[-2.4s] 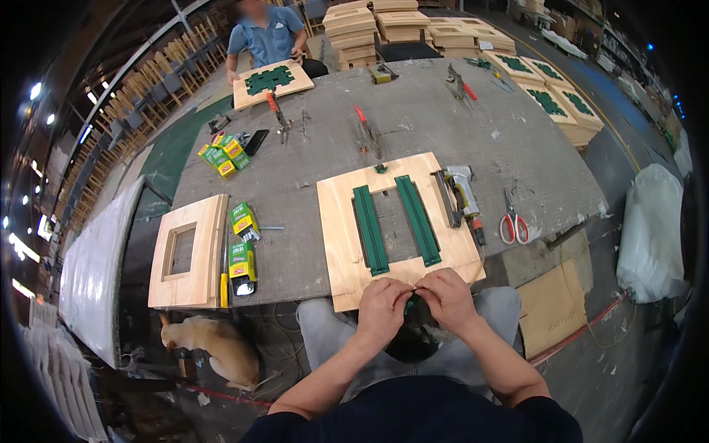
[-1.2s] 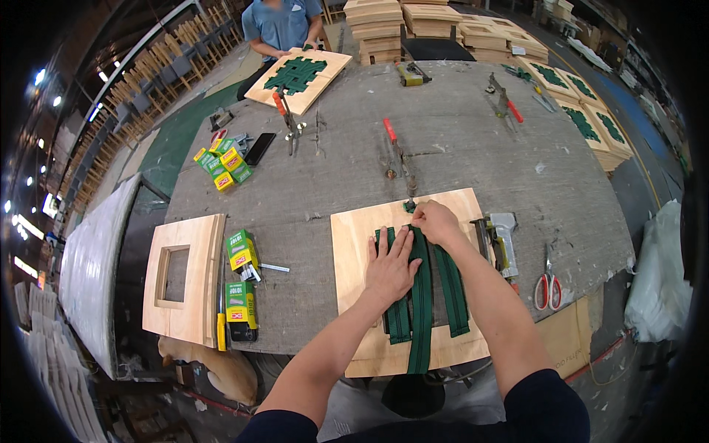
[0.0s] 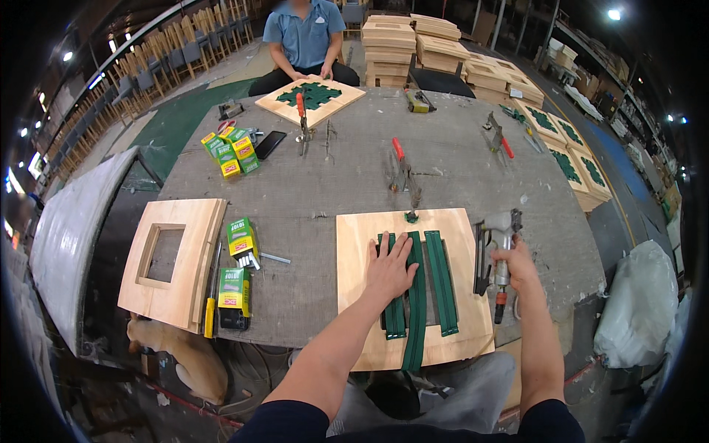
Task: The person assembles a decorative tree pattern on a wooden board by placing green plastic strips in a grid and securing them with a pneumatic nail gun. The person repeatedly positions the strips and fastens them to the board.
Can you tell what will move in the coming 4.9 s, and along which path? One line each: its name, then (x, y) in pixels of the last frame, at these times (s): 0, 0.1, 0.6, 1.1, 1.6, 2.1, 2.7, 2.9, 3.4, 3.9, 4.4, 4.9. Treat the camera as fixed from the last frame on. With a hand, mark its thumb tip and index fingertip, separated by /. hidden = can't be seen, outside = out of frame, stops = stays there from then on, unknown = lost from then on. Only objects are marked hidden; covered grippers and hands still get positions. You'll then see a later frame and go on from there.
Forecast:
silver pneumatic staple gun: (500, 255) (493, 246) (446, 245) (441, 245) (440, 243) (437, 246) (433, 250) (436, 247) (444, 246) (472, 245) (491, 261) (491, 261)
left hand: (416, 262)/(408, 235) (415, 261)/(408, 234) (420, 263)/(413, 236) (419, 263)/(411, 236) (414, 260)/(412, 245) (410, 265)/(411, 255) (411, 266)/(410, 257) (409, 264)/(408, 255) (408, 264)/(409, 255) (410, 258)/(408, 241) (408, 252)/(403, 234) (388, 376)/(385, 372)
right hand: (492, 247)/(500, 236) (485, 226)/(490, 230) (428, 230)/(430, 231) (423, 231)/(428, 232) (420, 230)/(424, 231) (419, 231)/(421, 233) (414, 239)/(418, 240) (417, 234)/(420, 235) (427, 230)/(430, 232) (467, 226)/(464, 235) (501, 265)/(501, 262) (463, 364)/(456, 367)

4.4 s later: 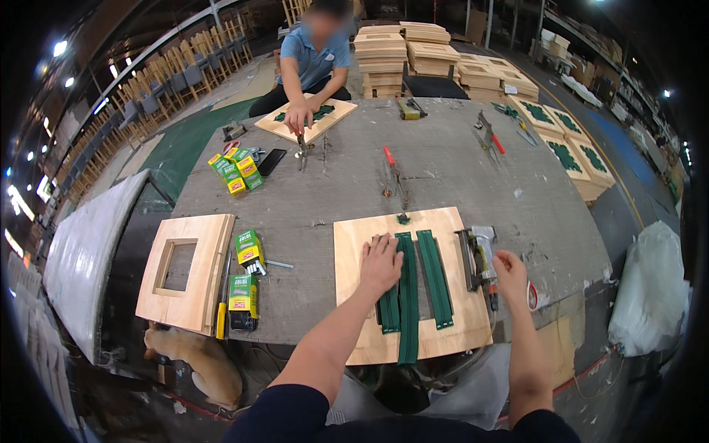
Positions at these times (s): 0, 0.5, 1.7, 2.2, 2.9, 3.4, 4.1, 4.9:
left hand: (401, 253)/(395, 237) (388, 372)/(386, 369) (396, 371)/(403, 347) (410, 354)/(429, 322) (405, 354)/(428, 329) (401, 351)/(428, 333) stops
right hand: (492, 259)/(494, 256) (461, 358)/(454, 361) (417, 343)/(408, 355) (415, 351)/(409, 362) (417, 362)/(409, 372) (417, 367)/(410, 376) (417, 372)/(411, 381) (421, 373)/(415, 383)

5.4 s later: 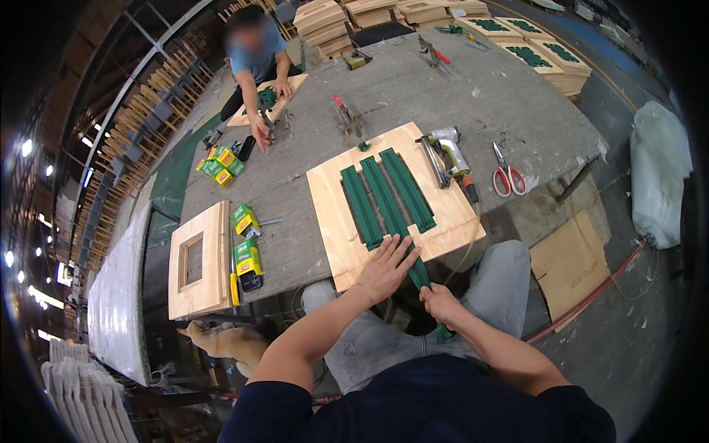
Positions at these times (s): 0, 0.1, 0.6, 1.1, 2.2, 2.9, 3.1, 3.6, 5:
long green webbing strap: (395, 225) (396, 223) (398, 219) (397, 215) (406, 211) (415, 214) (411, 210) (409, 212) (393, 228)
silver pneumatic staple gun: (448, 156) (448, 156) (448, 156) (448, 156) (464, 150) (441, 252) (434, 250) (435, 258) (450, 268)
left hand: (402, 272)/(419, 247) (404, 272)/(420, 246) (416, 301)/(413, 291) (424, 270)/(422, 270) (419, 263)/(413, 246) (428, 267)/(424, 256) (425, 266)/(421, 255) (428, 264)/(424, 256) (390, 226)/(403, 233)
right hand: (422, 287)/(422, 300) (421, 285)/(422, 298) (414, 277)/(414, 286) (417, 281)/(415, 287) (463, 152)/(469, 135) (425, 246)/(429, 245) (415, 244)/(420, 244) (416, 254)/(420, 247) (431, 260)/(437, 258)

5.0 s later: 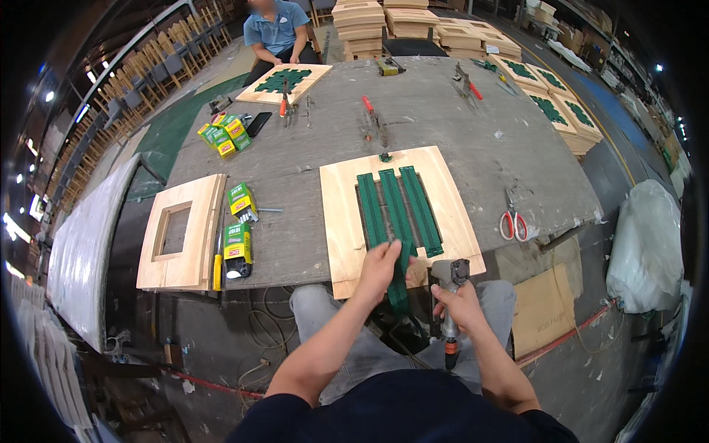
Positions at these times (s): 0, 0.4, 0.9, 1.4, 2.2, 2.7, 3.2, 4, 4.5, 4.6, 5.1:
silver pneumatic staple gun: (448, 295) (437, 274) (428, 274) (417, 274) (454, 271) (463, 211) (469, 204) stops
red and white scissors: (512, 218) (512, 218) (512, 218) (512, 218) (512, 218) (512, 218) (509, 215) (518, 214) (512, 254) (503, 266) (452, 262)
left hand: (399, 244)/(409, 253) (402, 223)/(408, 231) (403, 224)/(411, 234) (402, 222)/(409, 232) (410, 254)/(402, 258) (411, 264)/(405, 262) (409, 266)/(404, 263) (413, 262)/(407, 258) (409, 256)/(403, 256) (405, 247)/(401, 253) (393, 226)/(397, 238)
right hand: (433, 285)/(436, 283) (423, 267)/(426, 266) (417, 271)/(421, 270) (410, 270)/(412, 270) (448, 251)/(450, 252) (459, 194)/(459, 201) (505, 207)/(512, 206) (514, 216)/(524, 202) (503, 251)/(511, 239) (495, 260)/(503, 246) (455, 274)/(458, 252)

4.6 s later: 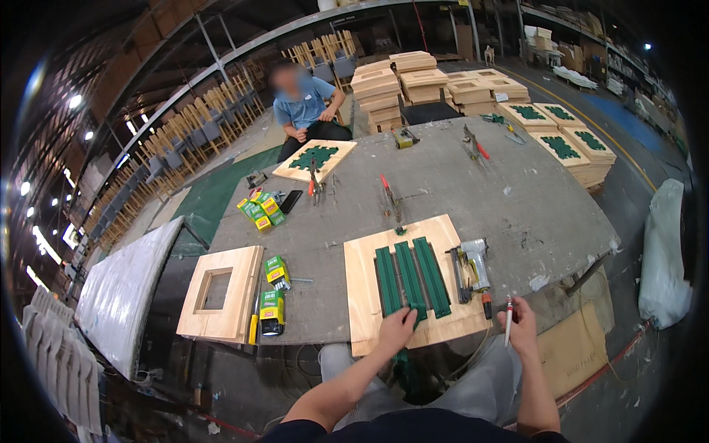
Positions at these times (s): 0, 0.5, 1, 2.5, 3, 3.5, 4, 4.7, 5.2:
long green webbing strap: (417, 312) (404, 319) (401, 319) (381, 357) (374, 322) (380, 318) (381, 320) (384, 319) (415, 344)
silver pneumatic staple gun: (471, 268) (471, 268) (471, 268) (468, 266) (490, 240) hidden hidden (500, 248) (500, 248)
red and white scissors: (508, 319) (460, 321) (445, 320) (521, 276) stops
red-handled toggle clamp: (391, 200) (391, 200) (391, 200) (391, 200) (391, 200) (391, 200) (397, 192) (384, 184) (384, 184)
left hand: (416, 310)/(414, 316) (404, 293)/(409, 303) (401, 293)/(405, 303) (376, 346)/(388, 344) (367, 274)/(365, 261) (372, 286)/(372, 270) (373, 292)/(371, 272) (369, 279)/(369, 270) (414, 352)/(420, 354)
right hand: (499, 315)/(508, 300) (462, 332)/(465, 311) (451, 327)/(449, 313) (475, 273)/(487, 263) (496, 245)/(507, 232) (412, 186)/(414, 186) (379, 173)/(383, 175) (471, 267)/(474, 262) (484, 298)/(484, 303)

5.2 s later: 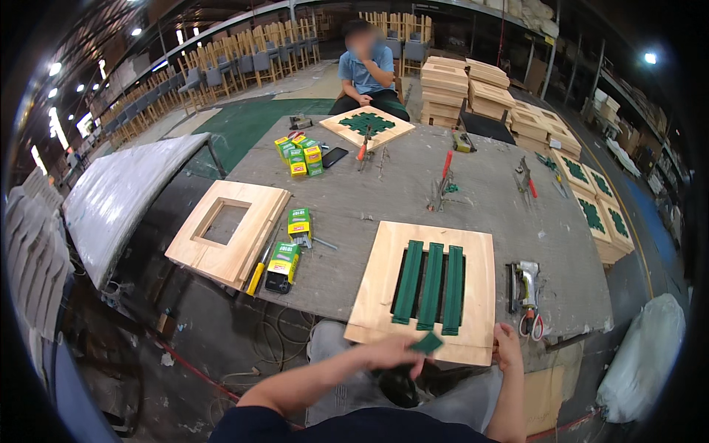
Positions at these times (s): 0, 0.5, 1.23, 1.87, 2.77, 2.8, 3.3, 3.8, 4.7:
wooden seat board with green straps: (427, 290) (397, 297) (426, 284) (402, 284) (416, 265) (417, 265) (418, 273) (419, 272) (425, 271)
long green webbing strap: (424, 347) (384, 394) (355, 350) (349, 373) (397, 364) (396, 366) (366, 348) stops
left hand: (421, 355)/(424, 358) (399, 374)/(401, 380) (358, 330)/(370, 326) (338, 349)/(352, 349) (366, 326)/(363, 323) (366, 326)/(363, 322) (356, 334)/(354, 316) (360, 332)/(349, 309) (366, 328)/(357, 310)
right hand: (495, 323)/(490, 327) (440, 343)/(431, 335) (465, 342)/(445, 342) (465, 334)/(458, 335) (456, 324)/(451, 329) (456, 325)/(450, 329) (467, 332)/(459, 334) (467, 328)/(461, 336) (469, 325)/(465, 334)

